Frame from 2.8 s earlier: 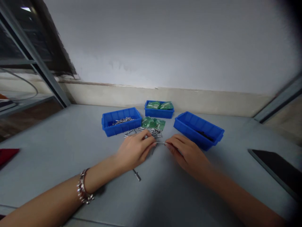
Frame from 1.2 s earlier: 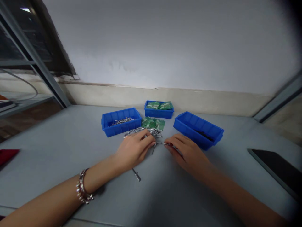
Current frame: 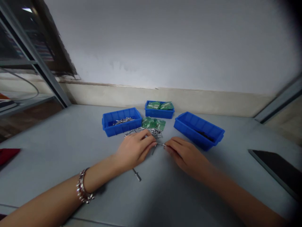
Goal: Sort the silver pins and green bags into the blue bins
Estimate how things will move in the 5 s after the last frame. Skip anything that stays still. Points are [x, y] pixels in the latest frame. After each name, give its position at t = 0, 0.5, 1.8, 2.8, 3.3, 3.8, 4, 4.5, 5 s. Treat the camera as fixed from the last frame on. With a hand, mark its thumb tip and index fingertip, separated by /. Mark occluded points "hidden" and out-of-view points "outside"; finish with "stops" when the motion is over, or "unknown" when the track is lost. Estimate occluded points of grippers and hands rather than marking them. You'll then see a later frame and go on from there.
silver pin: [161, 144] [161, 145] [161, 143] [161, 144] [161, 144] [161, 144] [161, 144] [160, 138] [132, 115]
left hand: [155, 143]/[153, 144] [155, 144]/[153, 145] [154, 142]/[154, 142] [154, 143]/[155, 142] [153, 142]/[153, 142] [153, 142]/[153, 141] [154, 144]/[153, 144] [152, 138]/[151, 138] [129, 117]/[126, 116]
right hand: [168, 147]/[164, 151] [168, 147]/[164, 149] [168, 145]/[165, 148] [168, 145]/[167, 152] [168, 146]/[166, 152] [167, 146]/[166, 152] [169, 145]/[165, 150] [169, 143]/[165, 143] [173, 141]/[171, 131]

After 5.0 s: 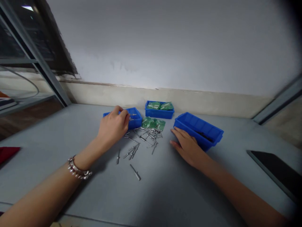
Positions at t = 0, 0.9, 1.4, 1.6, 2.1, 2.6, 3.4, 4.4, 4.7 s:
left hand: [129, 116]/[126, 116] [125, 118]/[123, 119] [131, 120]/[131, 118] [133, 123]/[134, 121] [137, 135]/[141, 137] [144, 139]/[146, 140] [153, 149]/[158, 150] [157, 150]/[156, 147] [157, 149]/[157, 147]
right hand: [172, 141]/[170, 131] [169, 144]/[166, 136] [166, 146]/[160, 137] [165, 147]/[160, 138] [165, 147]/[160, 140] [163, 150]/[156, 142] [160, 151]/[158, 151] [162, 149]/[158, 151] [162, 149]/[157, 151]

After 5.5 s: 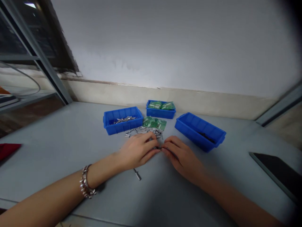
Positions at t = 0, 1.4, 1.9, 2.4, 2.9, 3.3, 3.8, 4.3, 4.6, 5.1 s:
dark metal pin: [161, 148] [163, 147] [162, 147] [162, 147] [163, 146] [162, 146] [165, 145] [164, 146] [163, 146] [180, 130]
left hand: [159, 151]/[159, 148] [158, 150]/[157, 148] [159, 151]/[158, 146] [158, 150]/[159, 146] [158, 149]/[159, 146] [159, 150]/[159, 145] [148, 140]/[154, 137] [146, 140]/[154, 135] [148, 141]/[153, 138] [147, 140]/[149, 141]
right hand: [164, 149]/[160, 151] [164, 150]/[160, 149] [165, 150]/[160, 150] [165, 149]/[160, 150] [165, 149]/[159, 147] [165, 149]/[160, 149] [167, 147]/[163, 148] [166, 149]/[161, 150] [166, 148]/[162, 150] [182, 133]/[180, 134]

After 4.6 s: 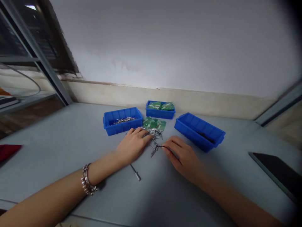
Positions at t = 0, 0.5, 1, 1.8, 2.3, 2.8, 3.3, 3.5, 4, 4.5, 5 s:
dark metal pin: [163, 146] [179, 130] hidden hidden hidden hidden hidden hidden hidden hidden hidden
left hand: [148, 142]/[153, 138] [147, 140]/[149, 141] [146, 141]/[148, 142] [152, 141]/[153, 141] [158, 147]/[160, 148] [159, 150]/[161, 150] [153, 140]/[154, 141] [153, 140]/[154, 142] [150, 138]/[153, 140] [151, 138]/[152, 140] [154, 140]/[153, 140]
right hand: [165, 148]/[161, 150] [181, 133]/[179, 134] [204, 129]/[206, 133] [182, 133]/[179, 129] [166, 148]/[162, 150] [163, 151]/[164, 158] [166, 145]/[168, 153] [167, 145]/[167, 153] [169, 146]/[163, 148] stops

